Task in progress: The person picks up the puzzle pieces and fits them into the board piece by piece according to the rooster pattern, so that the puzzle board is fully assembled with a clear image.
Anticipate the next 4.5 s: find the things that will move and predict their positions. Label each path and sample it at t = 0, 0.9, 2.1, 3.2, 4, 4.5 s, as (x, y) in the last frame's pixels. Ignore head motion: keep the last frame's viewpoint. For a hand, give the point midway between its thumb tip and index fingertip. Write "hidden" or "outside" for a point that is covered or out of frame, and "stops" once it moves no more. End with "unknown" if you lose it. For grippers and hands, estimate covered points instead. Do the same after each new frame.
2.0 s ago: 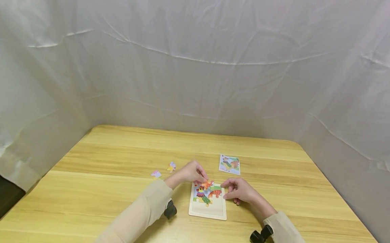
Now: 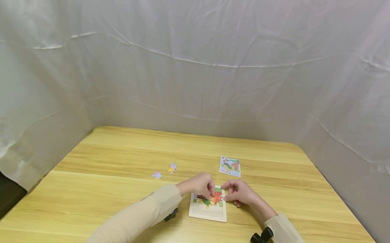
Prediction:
left hand: (213, 198) (216, 198) (214, 199) (214, 201) (201, 178) (180, 170)

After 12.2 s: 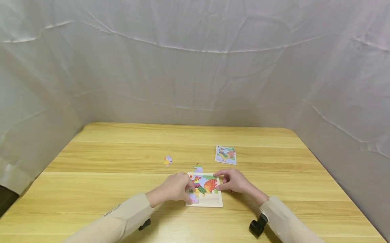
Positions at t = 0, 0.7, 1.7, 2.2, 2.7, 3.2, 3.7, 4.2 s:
left hand: (195, 198) (195, 198) (194, 197) (189, 193) (190, 188) (193, 187) (193, 189) (195, 191)

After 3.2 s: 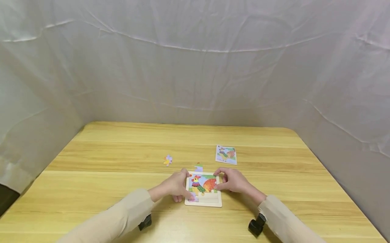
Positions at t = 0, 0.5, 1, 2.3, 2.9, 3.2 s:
left hand: (193, 187) (193, 189) (195, 191) (194, 198) stops

